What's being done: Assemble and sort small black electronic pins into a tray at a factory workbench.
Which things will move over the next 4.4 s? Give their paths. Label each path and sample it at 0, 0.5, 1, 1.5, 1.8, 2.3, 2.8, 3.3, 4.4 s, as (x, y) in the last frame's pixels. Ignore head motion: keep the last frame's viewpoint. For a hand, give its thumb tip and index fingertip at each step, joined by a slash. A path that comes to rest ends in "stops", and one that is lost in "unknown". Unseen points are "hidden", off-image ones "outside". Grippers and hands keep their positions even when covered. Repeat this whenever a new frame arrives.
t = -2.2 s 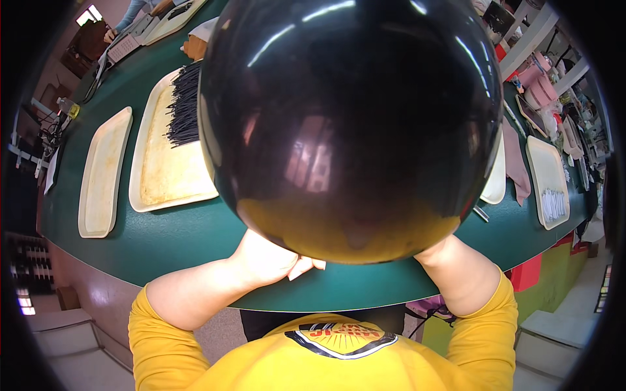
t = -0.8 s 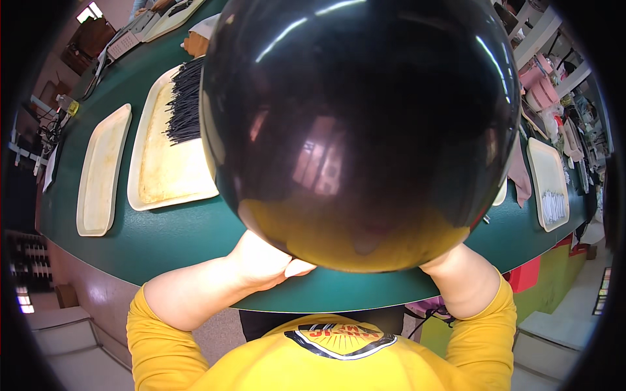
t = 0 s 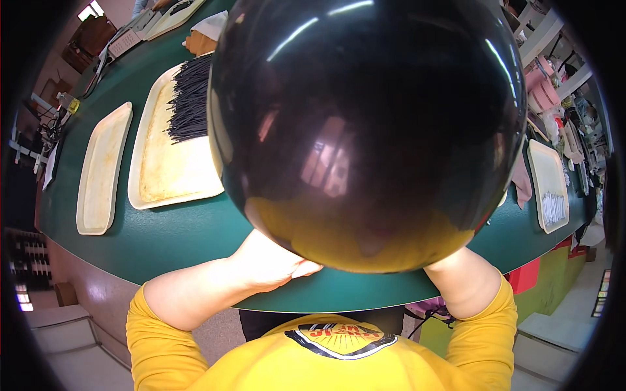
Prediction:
left hand: (328, 243)/(329, 237) (329, 223)/(333, 215) (327, 252)/(335, 239) (331, 252)/(334, 245) (331, 243)/(338, 221) (330, 233)/(333, 212) (318, 245)/(334, 204) (338, 249)/(348, 269) (327, 230)/(331, 246)
right hand: (372, 218)/(358, 193) (396, 191)/(378, 203) (390, 200)/(380, 211) (374, 204)/(376, 206) (378, 210)/(382, 213) (375, 205)/(372, 195) (376, 192)/(372, 184) (391, 184)/(376, 191) (353, 211)/(343, 206)

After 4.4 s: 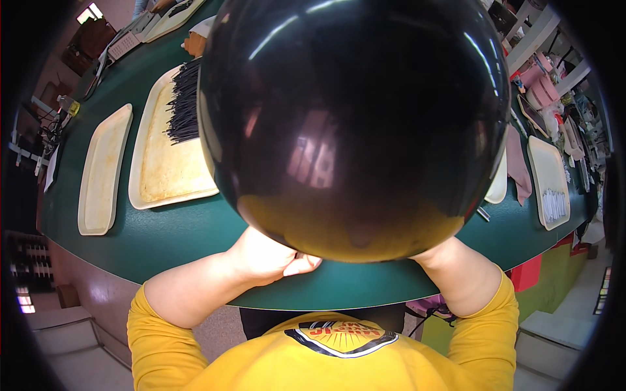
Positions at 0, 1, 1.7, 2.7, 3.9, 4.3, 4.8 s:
first bundle of black pins: hidden hidden (369, 253) (441, 113) hidden hidden hidden
second bundle of black pins: hidden hidden hidden hidden (210, 96) (194, 101) (323, 234)
left hand: (324, 227)/(328, 242) (311, 226)/(320, 213) (317, 218)/(327, 234) (192, 137)/(196, 99) (196, 118)/(196, 96) (192, 115)/(181, 98) (355, 249)/(352, 233)
right hand: (349, 208)/(339, 203) (370, 202)/(361, 191) (364, 203)/(350, 217) (438, 121)/(450, 109) (370, 179)/(360, 169) (369, 179)/(354, 170) (325, 296)/(307, 246)

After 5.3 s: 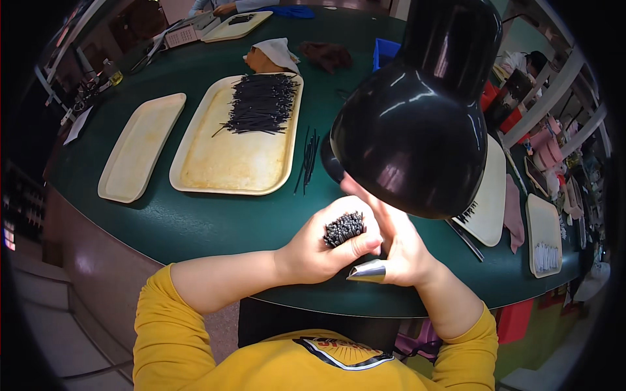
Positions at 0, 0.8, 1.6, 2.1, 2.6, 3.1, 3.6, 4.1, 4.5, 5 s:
second bundle of black pins: (344, 230) (348, 240) (352, 238) (345, 243) (346, 238) (355, 228) (350, 245) (362, 224) (305, 199) (335, 217)
left hand: (375, 245)/(373, 233) (365, 206)/(378, 205) (360, 215)/(368, 205) (362, 217)/(369, 212) (356, 211)/(370, 192) (344, 191)/(364, 183) (370, 221)/(374, 208) (308, 173)/(358, 150) (341, 206)/(335, 200) (362, 235)/(360, 230)
right hand: (350, 286)/(354, 184) (331, 259)/(322, 267) (328, 258)/(320, 266) (326, 263)/(319, 263) (327, 260)/(318, 257) (337, 247)/(328, 254) (330, 274)/(325, 274) (341, 248)/(338, 249) (383, 243)/(374, 213) (414, 194)/(407, 183)

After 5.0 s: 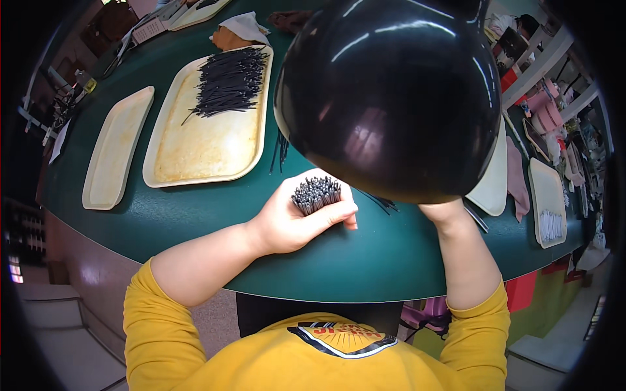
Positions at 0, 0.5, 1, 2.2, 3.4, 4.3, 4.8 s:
second bundle of black pins: (317, 195) (320, 208) (297, 207) (313, 250) (319, 246) (314, 248) (318, 245)
left hand: (350, 213)/(347, 208) (357, 224)/(364, 215) (341, 221)/(350, 208) (353, 226)/(356, 216) (354, 230)/(363, 215) (341, 225)/(353, 211) (346, 226)/(360, 208)
right hand: (407, 162)/(397, 149) (405, 146)/(399, 122) (412, 157)/(400, 137) (362, 216)/(376, 134) (394, 194)/(400, 132) (373, 205)/(365, 167) (392, 200)/(392, 180)

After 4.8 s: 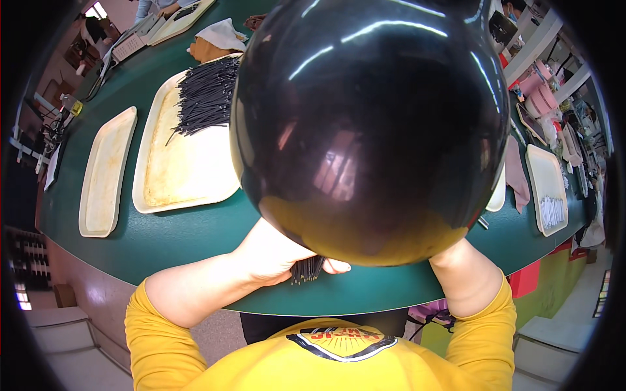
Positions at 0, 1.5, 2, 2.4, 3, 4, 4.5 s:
left hand: (334, 246)/(348, 224) (338, 243)/(336, 234) (334, 240)/(333, 230) (333, 237)/(335, 225) (324, 237)/(332, 228) (329, 239)/(334, 227) (327, 241)/(338, 227)
right hand: (383, 208)/(381, 188) (375, 213)/(371, 210) (379, 208)/(372, 201) (364, 202)/(352, 189) (384, 202)/(358, 186) (352, 224)/(343, 208) (368, 204)/(366, 182)

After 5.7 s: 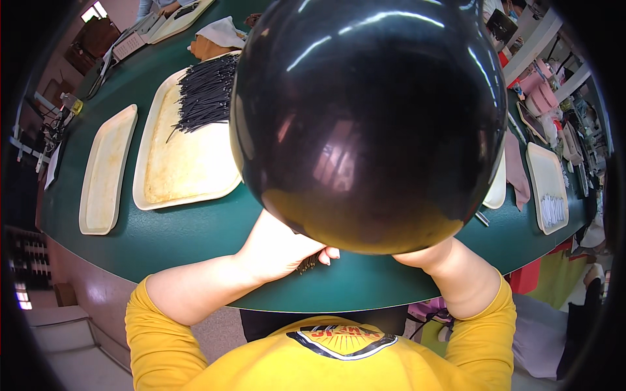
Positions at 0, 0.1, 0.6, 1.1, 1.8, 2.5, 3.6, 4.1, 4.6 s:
second bundle of black pins: (307, 262) (308, 262) (308, 261) (312, 262) (309, 258) (314, 261) (280, 211) stops
left hand: (333, 236)/(336, 230) (333, 236)/(337, 228) (335, 236)/(338, 230) (337, 237)/(343, 227) (333, 236)/(344, 230) (338, 232)/(354, 227) (327, 214)/(324, 226) (321, 214)/(318, 224) (313, 210)/(311, 220)
right hand: (374, 214)/(369, 207) (383, 206)/(377, 202) (381, 204)/(373, 205) (357, 218)/(348, 193) (389, 182)/(386, 188) (363, 215)/(347, 209) (350, 220)/(342, 233) (351, 221)/(338, 225) (352, 220)/(338, 217)

